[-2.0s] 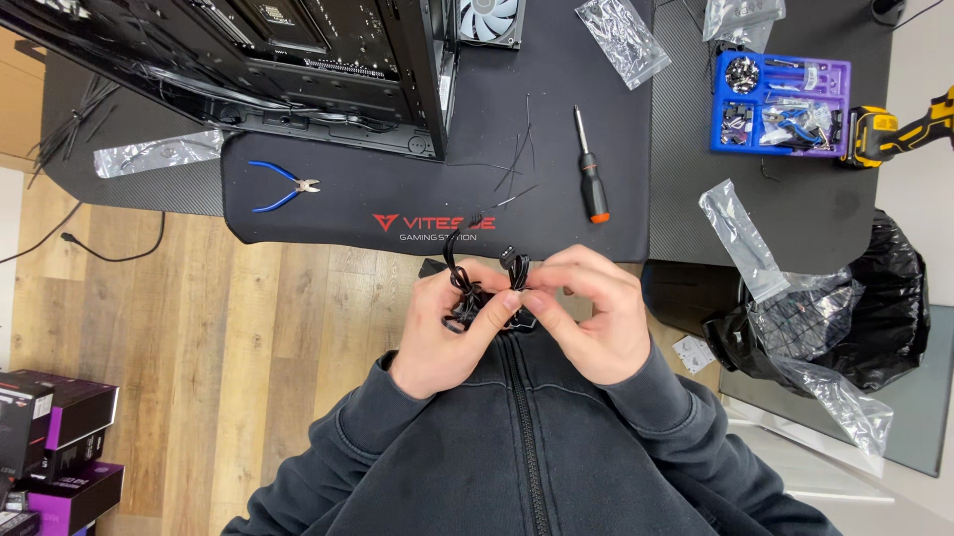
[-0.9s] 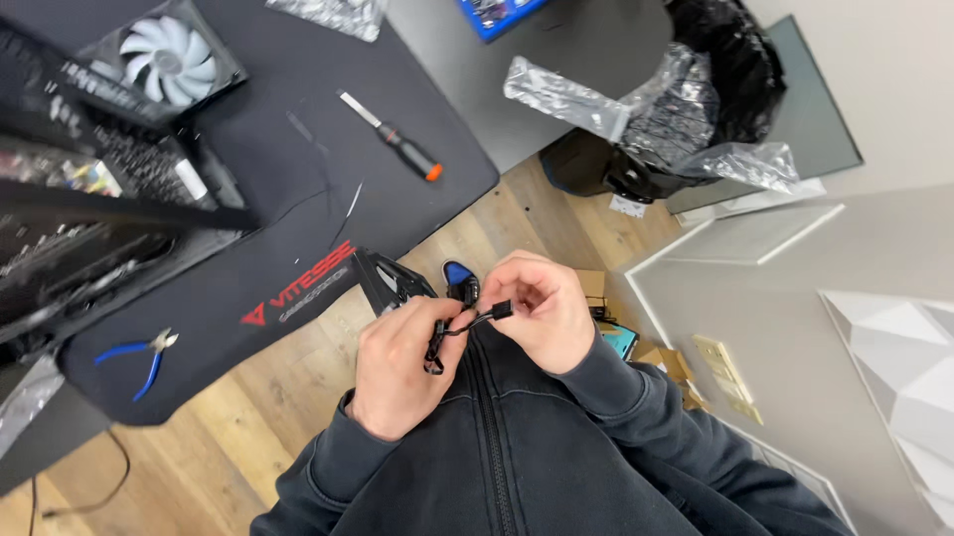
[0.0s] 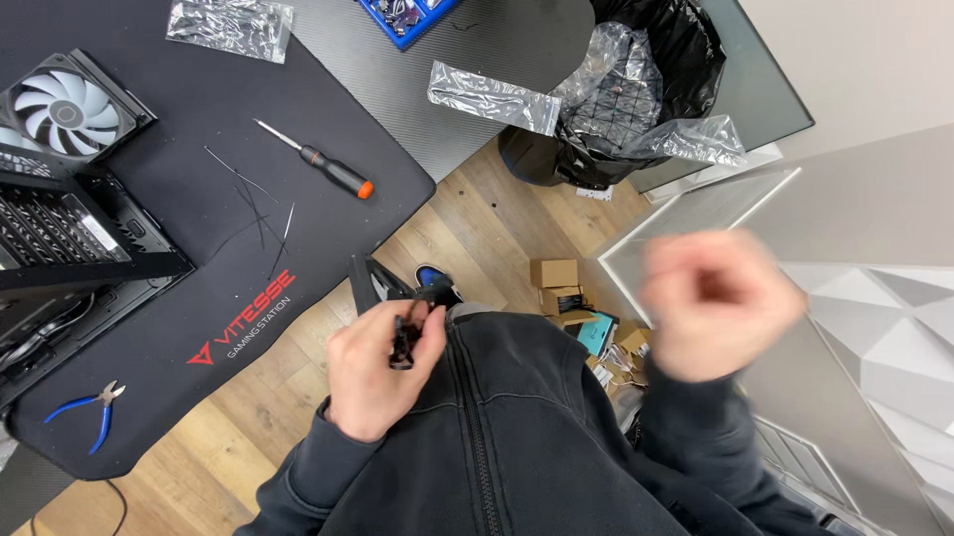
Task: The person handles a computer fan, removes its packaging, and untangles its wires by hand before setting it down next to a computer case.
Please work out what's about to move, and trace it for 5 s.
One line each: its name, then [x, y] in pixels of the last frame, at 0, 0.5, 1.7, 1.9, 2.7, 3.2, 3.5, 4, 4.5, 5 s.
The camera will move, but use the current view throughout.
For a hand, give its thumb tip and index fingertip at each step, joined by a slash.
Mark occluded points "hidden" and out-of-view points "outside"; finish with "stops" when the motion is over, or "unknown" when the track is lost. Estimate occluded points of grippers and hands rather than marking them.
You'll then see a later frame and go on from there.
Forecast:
black computer fan with cables: [379, 284] [374, 282] hidden hidden hidden [293, 380] [278, 392] [291, 390] [248, 394] [263, 378]
thin black twist tie: hidden hidden hidden [295, 411] [325, 388] [310, 410] [325, 382] [310, 400] [275, 397] [284, 407]
left hand: [439, 312]/[420, 322] [427, 323]/[415, 332] [269, 391]/[304, 347] [253, 410]/[278, 346] [314, 404]/[305, 395] [316, 417]/[309, 423] [309, 412]/[306, 405] [301, 410]/[297, 414] [266, 405]/[268, 418] [270, 404]/[271, 407]
right hand: [674, 256]/[657, 261] [521, 232]/[549, 161] [299, 393]/[294, 390] [302, 392]/[301, 397] [322, 373]/[333, 386] [313, 411]/[319, 402] [326, 374]/[338, 396] [304, 394]/[311, 397] [281, 395]/[269, 391] [273, 385]/[290, 387]

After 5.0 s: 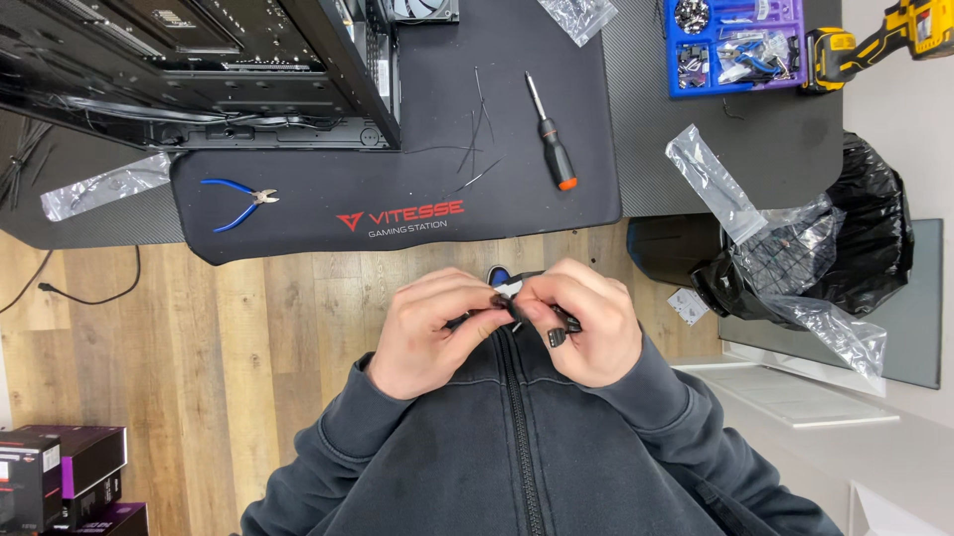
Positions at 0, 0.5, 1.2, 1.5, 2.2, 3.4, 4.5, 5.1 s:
black computer fan with cables: [514, 284] [503, 265] [582, 243] [781, 292] [797, 339] [549, 444] [484, 357] [498, 339]
thin black twist tie: [514, 319] [512, 299] hidden hidden hidden hidden hidden hidden
left hand: [505, 309]/[502, 311] [504, 297]/[507, 292] [521, 272]/[532, 281] [730, 287]/[741, 303] [822, 344]/[814, 339] unknown
right hand: [526, 296]/[524, 306] [519, 285]/[512, 293] [709, 242]/[665, 262] [952, 374]/[899, 361] [893, 378]/[893, 368] outside/[858, 315] outside [750, 247]/[705, 249]

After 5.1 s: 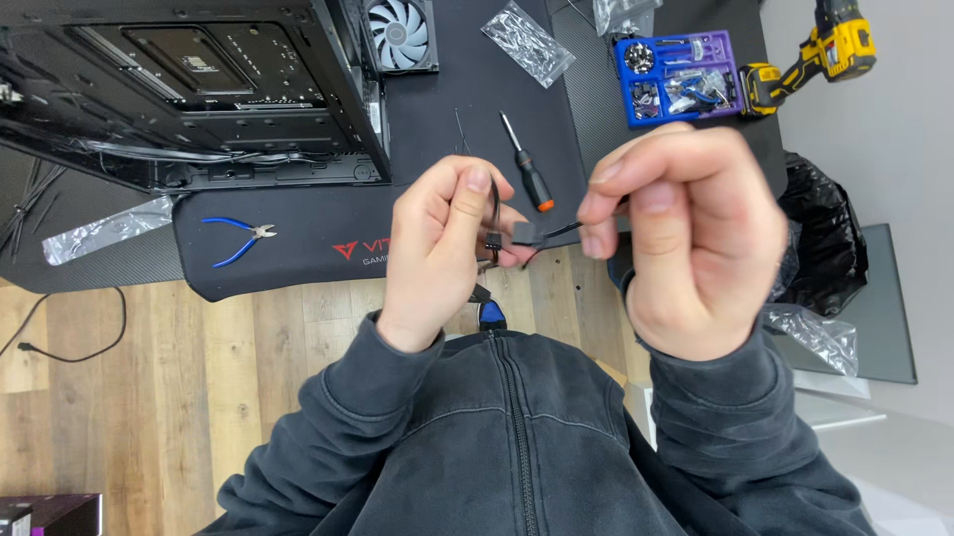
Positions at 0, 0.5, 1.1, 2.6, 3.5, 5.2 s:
black computer fan with cables: [480, 292] [442, 280] [417, 272] hidden [479, 250] [473, 253]
left hand: [478, 167]/[506, 198] [461, 205]/[488, 221] [474, 218]/[498, 232] [452, 210]/[480, 217] [528, 311]/[542, 312] unknown
right hand: [652, 175]/[626, 186] [492, 280]/[496, 248] [493, 274]/[497, 258] [491, 258]/[491, 227] [520, 303]/[530, 288] [503, 240]/[506, 219]

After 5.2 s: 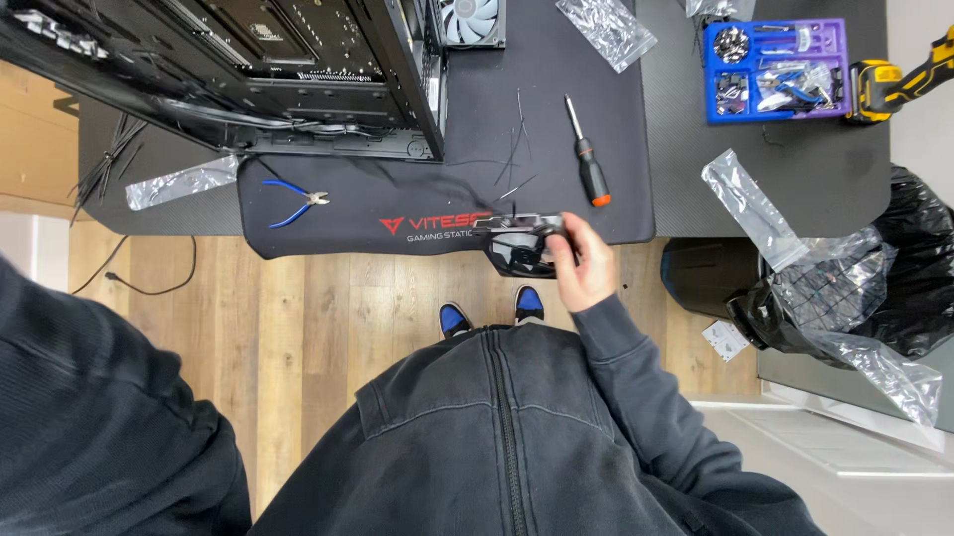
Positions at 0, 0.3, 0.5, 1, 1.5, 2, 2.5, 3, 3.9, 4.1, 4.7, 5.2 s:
black computer fan with cables: [522, 246] [565, 291] [583, 310] [543, 323] [545, 326] [546, 326] [558, 321] [502, 306] outside outside outside outside
black computer case: [253, 71] [253, 71] [253, 71] [253, 71] [253, 71] [253, 71] [253, 71] [253, 71] [253, 71] [253, 71] [264, 1] outside
right hand: [555, 236]/[561, 214] [601, 244]/[588, 224] [569, 258]/[557, 239] [523, 274]/[516, 268] [517, 273]/[510, 269] [515, 282]/[503, 274] [537, 266]/[523, 256] [469, 256]/[463, 246] outside outside outside outside

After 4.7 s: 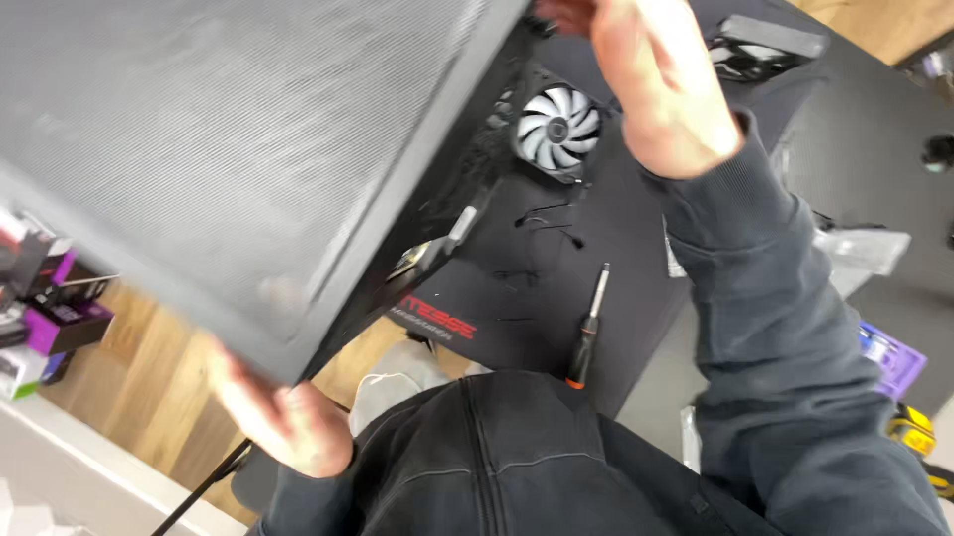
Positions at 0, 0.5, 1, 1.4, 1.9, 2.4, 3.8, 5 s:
black computer fan with cables: [763, 49] [763, 49] [763, 49] [763, 49] [763, 49] [755, 54] outside [650, 491]
black computer case: [261, 156] [429, 115] [469, 138] [381, 134] [220, 174] [228, 204] [105, 261] [105, 261]
left hand: [305, 387]/[232, 343] [320, 369]/[216, 251] [271, 403]/[218, 243] [186, 281]/[147, 218] [1, 324]/outside [340, 349]/[340, 329] [419, 510]/[411, 498] [191, 387]/[165, 407]
right hand: [631, 29]/outside outside [646, 180]/[614, 118] [495, 265]/[492, 194] [320, 360]/[344, 258] [779, 93]/[811, 31] outside/[541, 506] [744, 426]/[722, 396]

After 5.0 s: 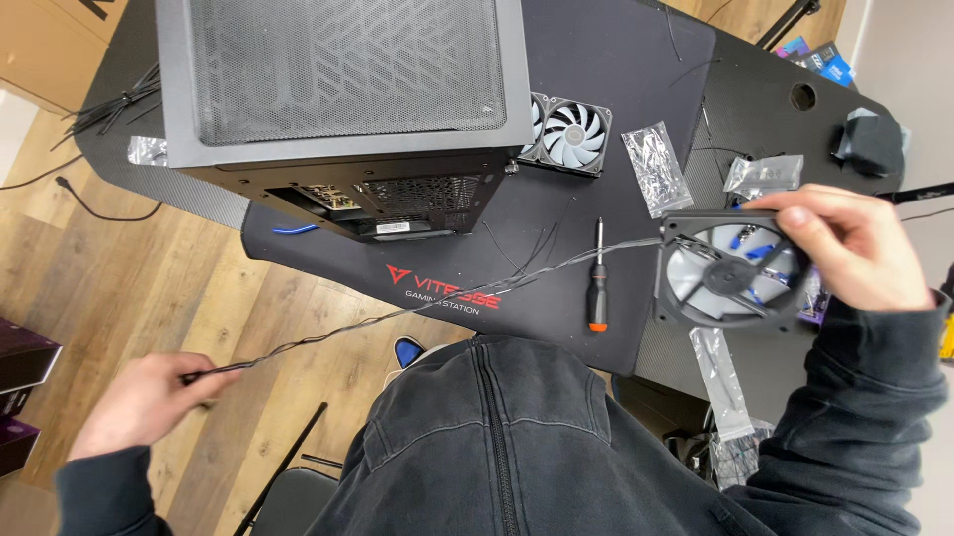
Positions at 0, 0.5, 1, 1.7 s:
black computer fan with cables: [730, 271] [537, 208] [539, 196] [550, 194]
left hand: [241, 379]/[213, 407] [143, 465]/[177, 469] [263, 427]/[281, 437] [485, 334]/[470, 266]
right hand: [774, 213]/[747, 212] [563, 210]/[561, 195] [553, 214]/[550, 185] [490, 325]/[483, 300]

